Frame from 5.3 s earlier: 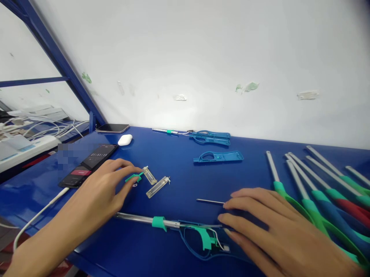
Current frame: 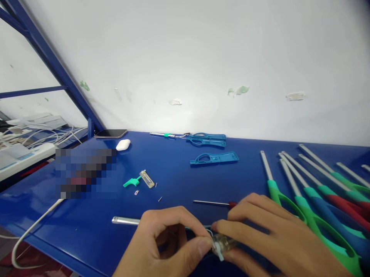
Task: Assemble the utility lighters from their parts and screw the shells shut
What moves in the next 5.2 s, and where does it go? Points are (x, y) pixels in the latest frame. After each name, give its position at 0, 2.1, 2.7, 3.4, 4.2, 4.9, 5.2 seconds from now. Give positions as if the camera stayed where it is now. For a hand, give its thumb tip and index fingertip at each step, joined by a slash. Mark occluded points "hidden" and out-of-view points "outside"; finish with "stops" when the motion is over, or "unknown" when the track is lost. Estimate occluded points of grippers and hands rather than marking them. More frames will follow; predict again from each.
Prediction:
clear fuel tank: (224, 244) (226, 232) (231, 224) (228, 226) stops
blue lighter body with metal nozzle: (191, 233) hidden (209, 242) (210, 242) (210, 241) (209, 240) (207, 240)
right hand: (230, 236)/(217, 232) (233, 226)/(219, 222) (254, 231)/(227, 225) (254, 222)/(224, 226) (250, 218)/(223, 228) (249, 216)/(222, 227) (244, 228)/(217, 226)

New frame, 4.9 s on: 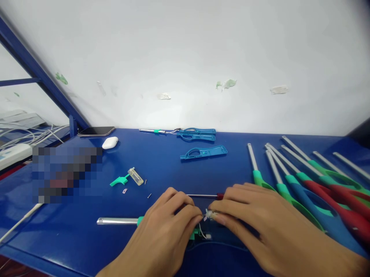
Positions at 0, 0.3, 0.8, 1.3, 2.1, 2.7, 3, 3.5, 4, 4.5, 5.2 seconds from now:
clear fuel tank: (213, 215) (213, 217) (211, 217) (212, 216) (211, 218) (215, 220) (215, 221) (215, 222) (211, 226) (210, 225) (215, 225)
left hand: (196, 211)/(204, 222) (195, 210)/(203, 224) (194, 213)/(202, 225) (190, 214)/(198, 227) (183, 219)/(198, 224) (193, 232)/(198, 219) (194, 238)/(198, 226) (193, 239)/(198, 227) (191, 236)/(196, 231) (192, 236)/(199, 231) (192, 233)/(199, 231)
right hand: (233, 206)/(209, 218) (230, 218)/(204, 218) (223, 208)/(215, 227) (234, 211)/(212, 228) (230, 218)/(207, 224) (241, 219)/(209, 222) (232, 215)/(213, 223) (224, 219)/(213, 221) (234, 207)/(210, 222) (218, 220)/(217, 236) (230, 220)/(213, 229)

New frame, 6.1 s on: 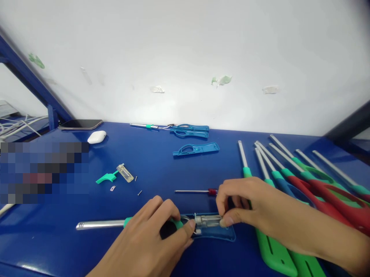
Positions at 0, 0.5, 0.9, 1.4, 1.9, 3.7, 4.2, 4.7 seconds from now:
blue lighter shell cover: (196, 150) (196, 150) (195, 150) (194, 150) (192, 149) (184, 210) (187, 231) (189, 230)
left hand: (178, 228)/(191, 229) (181, 231)/(190, 227) (184, 237)/(190, 230) (164, 216)/(178, 217) (130, 174)/(140, 173) (140, 212)/(152, 198) (141, 223)/(150, 243) (145, 224)/(160, 233)
right hand: (225, 216)/(224, 221) (223, 216)/(225, 225) (217, 219)/(226, 232) (215, 198)/(218, 208) (217, 157)/(199, 148) unknown

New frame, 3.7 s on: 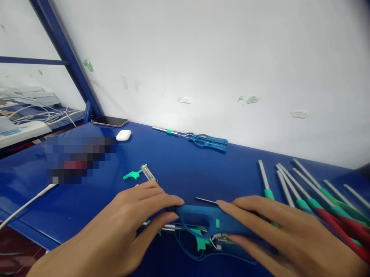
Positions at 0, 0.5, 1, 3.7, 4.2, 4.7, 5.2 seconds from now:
blue lighter shell cover: (219, 221) (217, 242) (217, 242) (226, 233) (215, 241) (208, 247) (210, 247)
blue lighter body with metal nozzle: (199, 241) (198, 241) (197, 240) (207, 229) (198, 236) (190, 242) (191, 241)
left hand: (172, 214)/(182, 203) (166, 225)/(174, 246) (166, 226)/(181, 238) (170, 205)/(182, 212) unknown

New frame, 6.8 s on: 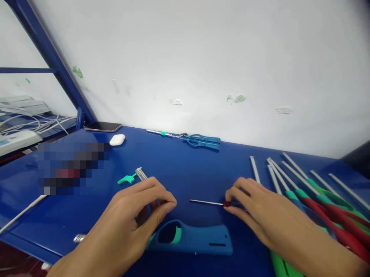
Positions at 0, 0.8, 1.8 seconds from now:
red-handled screwdriver: (221, 204) (212, 209) (252, 209)
small metal screw: hidden (178, 201) (195, 213)
left hand: (174, 199)/(177, 212) (175, 190)/(178, 205) (189, 209)/(195, 217)
right hand: (229, 199)/(229, 204) (226, 219)/(212, 212) (271, 205)/(265, 211)

